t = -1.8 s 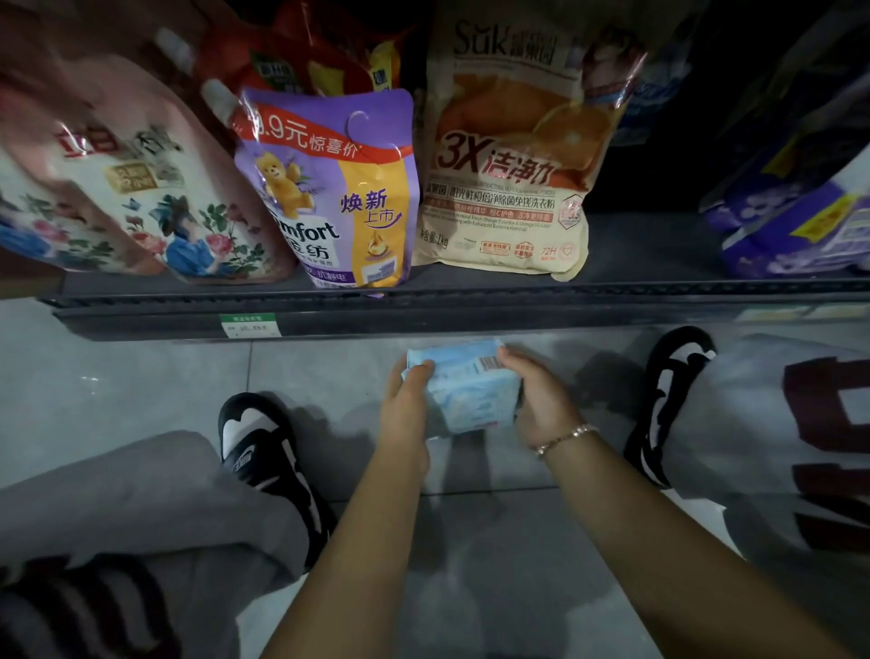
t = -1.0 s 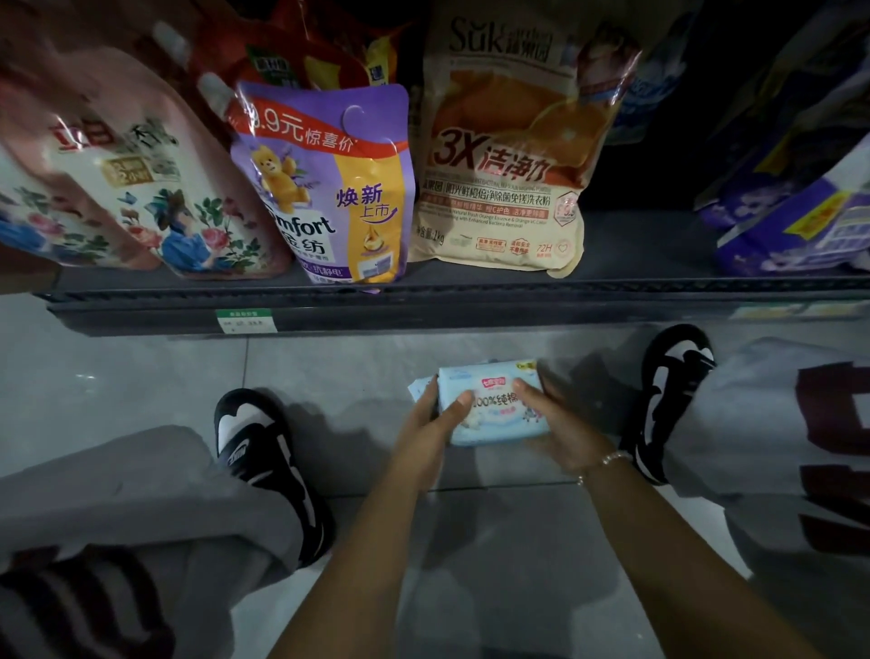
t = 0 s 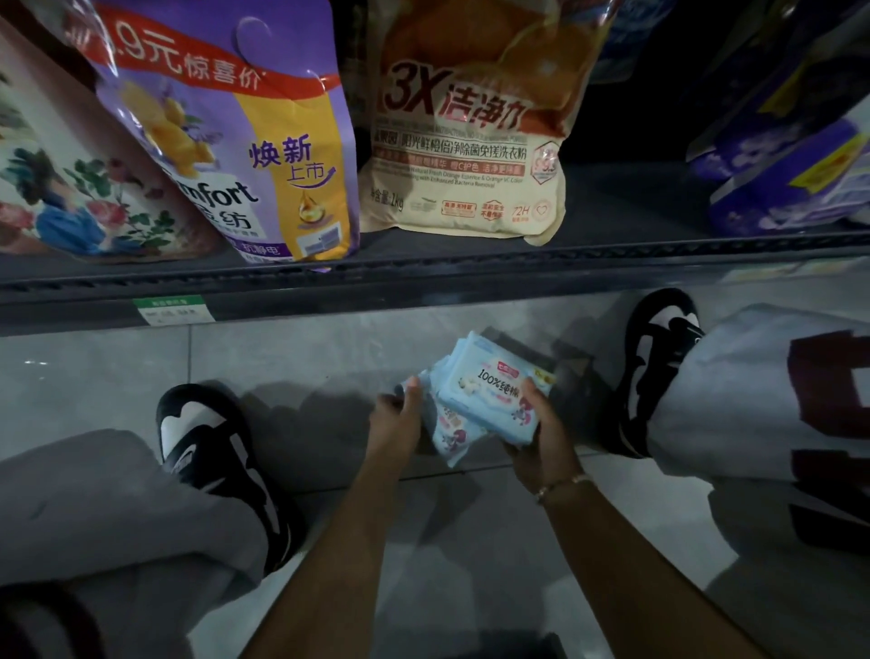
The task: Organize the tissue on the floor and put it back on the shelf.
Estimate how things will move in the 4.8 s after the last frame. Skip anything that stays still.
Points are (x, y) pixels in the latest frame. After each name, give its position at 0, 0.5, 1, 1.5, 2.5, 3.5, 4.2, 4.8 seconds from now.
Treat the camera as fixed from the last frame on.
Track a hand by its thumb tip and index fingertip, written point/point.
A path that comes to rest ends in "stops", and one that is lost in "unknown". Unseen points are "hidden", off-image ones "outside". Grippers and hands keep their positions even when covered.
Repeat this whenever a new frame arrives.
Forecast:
light blue tissue pack: (495, 387) (465, 404) (470, 386) outside hidden hidden hidden hidden
light blue tissue pack: (449, 421) (434, 394) (416, 361) (645, 233) hidden hidden hidden hidden
left hand: (410, 376)/(405, 395) (435, 364)/(456, 400) (470, 370)/(466, 371) outside unknown
right hand: (520, 384)/(495, 380) (483, 390)/(465, 393) (486, 370)/(476, 386) unknown

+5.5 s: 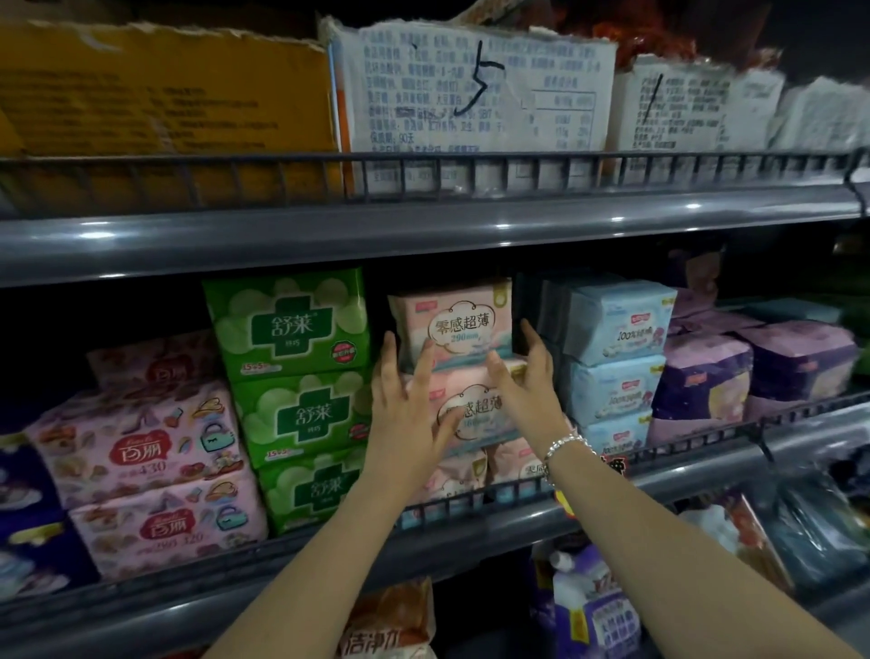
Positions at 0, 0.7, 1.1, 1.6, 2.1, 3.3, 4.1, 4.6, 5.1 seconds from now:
left hand: (467, 402)/(424, 337) (467, 405)/(422, 329) (416, 411)/(374, 347) (278, 394)/(183, 320) (281, 393)/(206, 320) (287, 489)/(283, 374) (193, 515)/(155, 407) (104, 391)/(117, 355) (108, 417)/(125, 376)
right hand: (488, 352)/(521, 321) (489, 354)/(527, 323) (449, 399)/(472, 352) (339, 347)/(372, 312) (350, 351)/(371, 334) (326, 470)/(351, 407) (220, 498)/(206, 432) (178, 471)/(172, 390) (162, 475)/(174, 401)

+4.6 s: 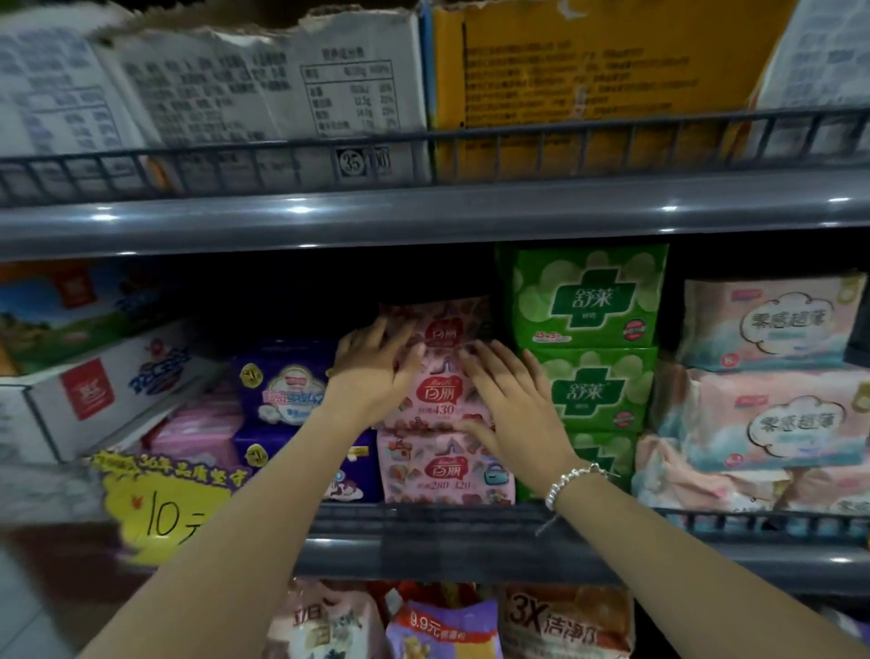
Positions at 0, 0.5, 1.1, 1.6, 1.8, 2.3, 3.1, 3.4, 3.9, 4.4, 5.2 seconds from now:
dark purple tissue pack: (288, 387) (288, 387) (288, 387) (312, 395) (310, 398) (314, 391) (315, 392) (313, 392) (300, 395) (305, 397) (296, 395)
left hand: (420, 343)/(411, 313) (425, 366)/(414, 333) (362, 399)/(328, 329) (294, 448)/(249, 349) (295, 444)/(245, 348) (301, 439)/(246, 334) (300, 390)/(290, 369) (295, 392)/(261, 344) (263, 418)/(236, 410) (237, 436)/(212, 452) (376, 430)/(356, 344)
right hand: (458, 423)/(466, 350) (449, 424)/(461, 360) (406, 414)/(401, 362) (314, 379)/(315, 342) (315, 379)/(312, 349) (315, 366)/(324, 340) (328, 369)/(331, 340) (324, 373)/(326, 341) (289, 396)/(299, 340) (289, 399)/(288, 347) (389, 399)/(423, 367)

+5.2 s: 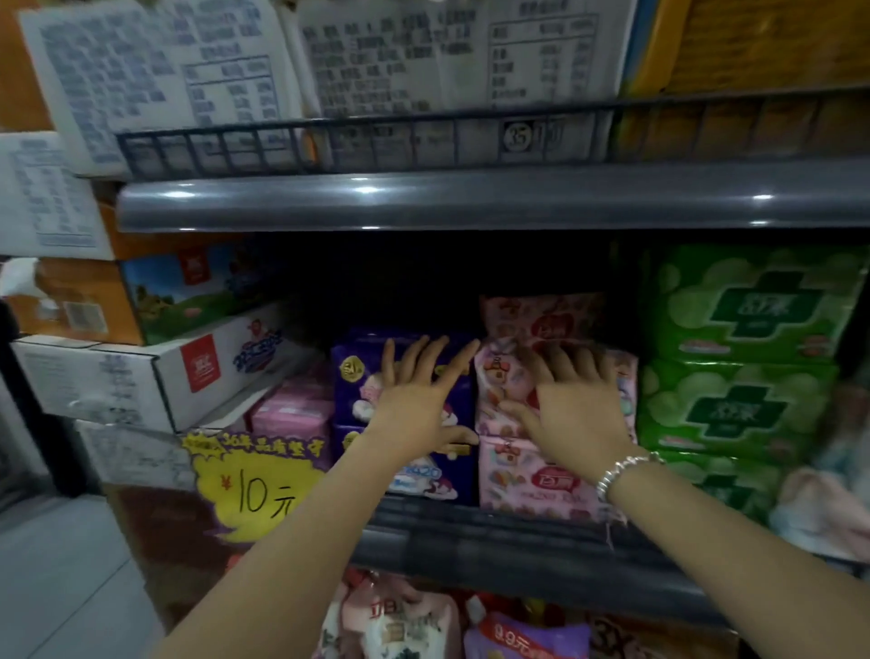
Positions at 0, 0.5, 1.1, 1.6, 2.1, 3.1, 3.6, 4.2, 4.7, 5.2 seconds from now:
left hand: (482, 431)/(471, 337) (534, 450)/(544, 345) (654, 470)/(668, 336) (649, 468)/(698, 344) outside outside outside outside outside outside
right hand: (503, 399)/(533, 367) (574, 474)/(568, 366) (722, 475)/(749, 368) (723, 496)/(726, 363) outside outside outside outside outside outside

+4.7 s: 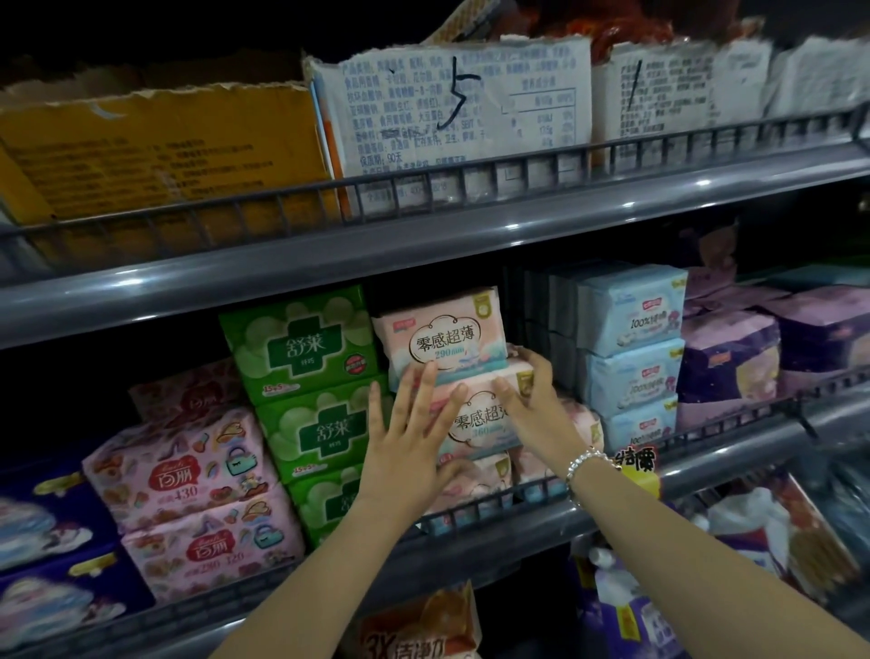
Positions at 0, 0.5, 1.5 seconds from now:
left hand: (472, 456)/(455, 378) (562, 417)/(533, 352) (633, 349)/(582, 320)
right hand: (495, 380)/(517, 347) (591, 355)/(602, 329) (667, 312)/(680, 304)

